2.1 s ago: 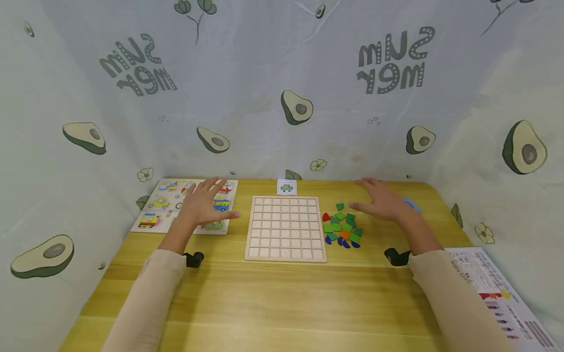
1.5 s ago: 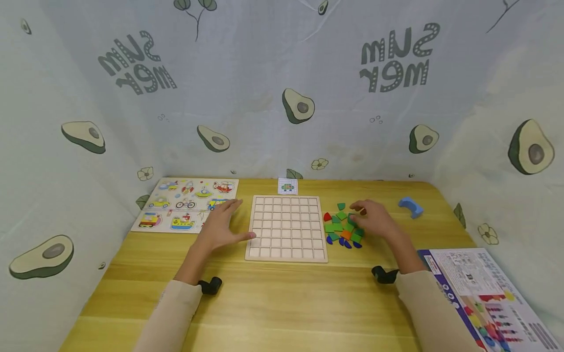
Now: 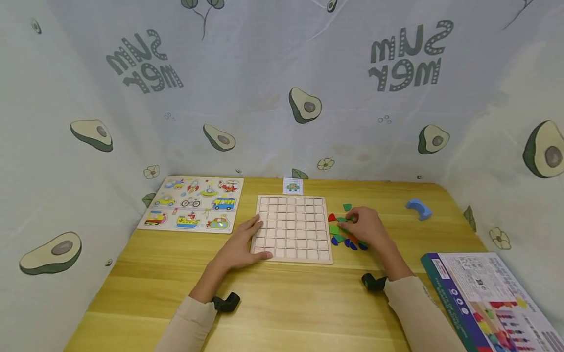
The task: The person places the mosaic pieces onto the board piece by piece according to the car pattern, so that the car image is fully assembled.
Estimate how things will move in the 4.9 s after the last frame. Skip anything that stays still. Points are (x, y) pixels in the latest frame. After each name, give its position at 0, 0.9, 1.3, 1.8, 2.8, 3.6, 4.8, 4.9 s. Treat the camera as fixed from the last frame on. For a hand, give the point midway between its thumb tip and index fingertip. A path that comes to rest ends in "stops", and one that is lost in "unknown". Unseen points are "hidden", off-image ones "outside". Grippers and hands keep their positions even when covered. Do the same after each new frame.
dark green quarter-circle tile: (341, 220) (329, 214) (305, 216) (288, 216) (282, 218) stops
right hand: (353, 223) (341, 216) (317, 216) (299, 217) (293, 216) (331, 218) (349, 228) (349, 228)

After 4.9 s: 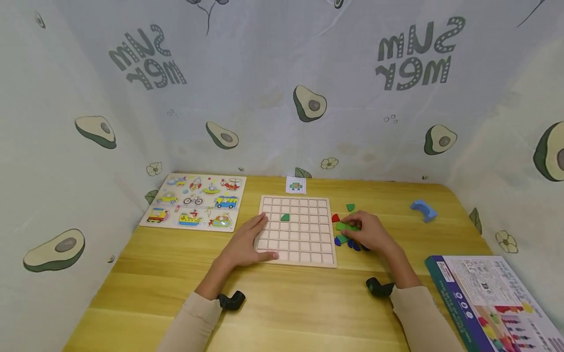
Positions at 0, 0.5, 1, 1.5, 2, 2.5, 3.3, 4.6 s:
light green square tile: (341, 226) (340, 221) (326, 215) (306, 216) (295, 217) stops
right hand: (353, 229) (352, 223) (338, 219) (318, 217) (306, 219) (305, 219) (327, 217) (360, 209)

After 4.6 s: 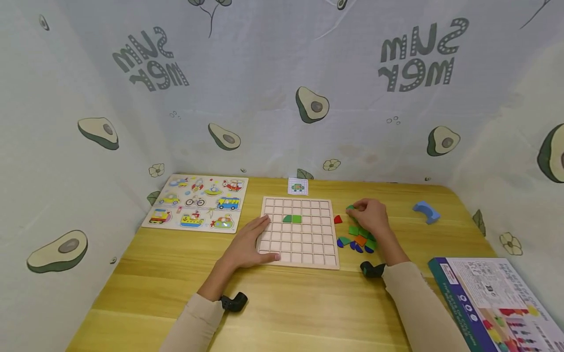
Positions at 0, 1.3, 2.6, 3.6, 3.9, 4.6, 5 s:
dark green quarter-circle tile: (351, 208) (332, 213) (305, 218) stops
right hand: (362, 210) (343, 217) (316, 221) (341, 218) (357, 218) (382, 220) (386, 219)

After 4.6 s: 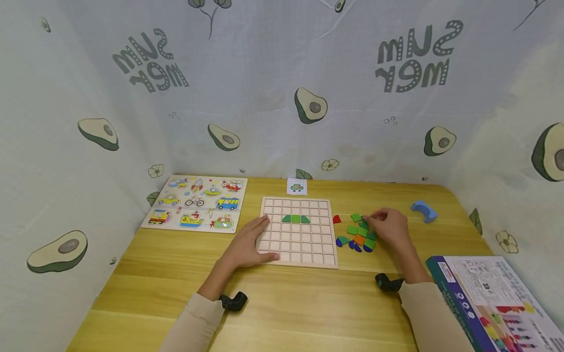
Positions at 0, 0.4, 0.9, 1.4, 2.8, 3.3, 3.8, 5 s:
dark green quarter-circle tile: (367, 218) (370, 217) (371, 217) (372, 217) (311, 214) (287, 221) (277, 225) (276, 226)
right hand: (380, 219) (384, 218) (384, 220) (386, 221) (323, 217) (298, 224) (288, 226) (316, 223)

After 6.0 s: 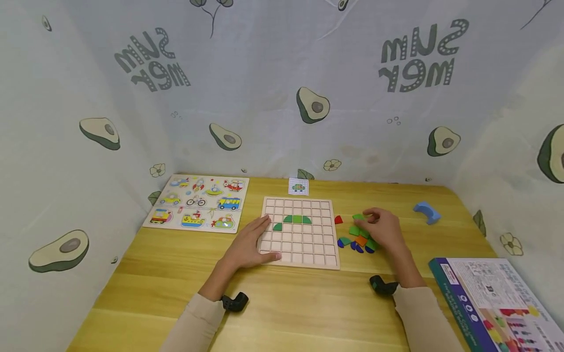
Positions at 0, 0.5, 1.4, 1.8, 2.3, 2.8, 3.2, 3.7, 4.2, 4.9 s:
light green square tile: (358, 218) (359, 218) (344, 213) (323, 215) (298, 221) (288, 225) stops
right hand: (371, 219) (372, 222) (355, 216) (334, 217) (309, 224) (299, 227) (298, 228) (302, 226) (325, 225) (367, 234)

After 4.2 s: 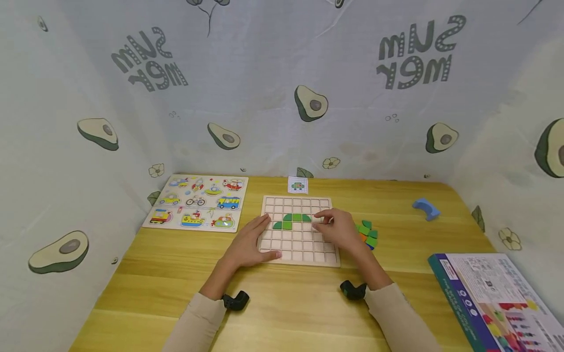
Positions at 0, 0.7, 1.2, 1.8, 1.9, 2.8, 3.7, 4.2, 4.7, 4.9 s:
orange square tile: hidden hidden (360, 237) (360, 236) (360, 236) (362, 230) (315, 225) (302, 226) stops
right hand: (325, 223) (367, 232) (375, 239) (375, 241) (375, 241) (374, 234) (329, 228) (314, 228) (309, 227) (309, 228)

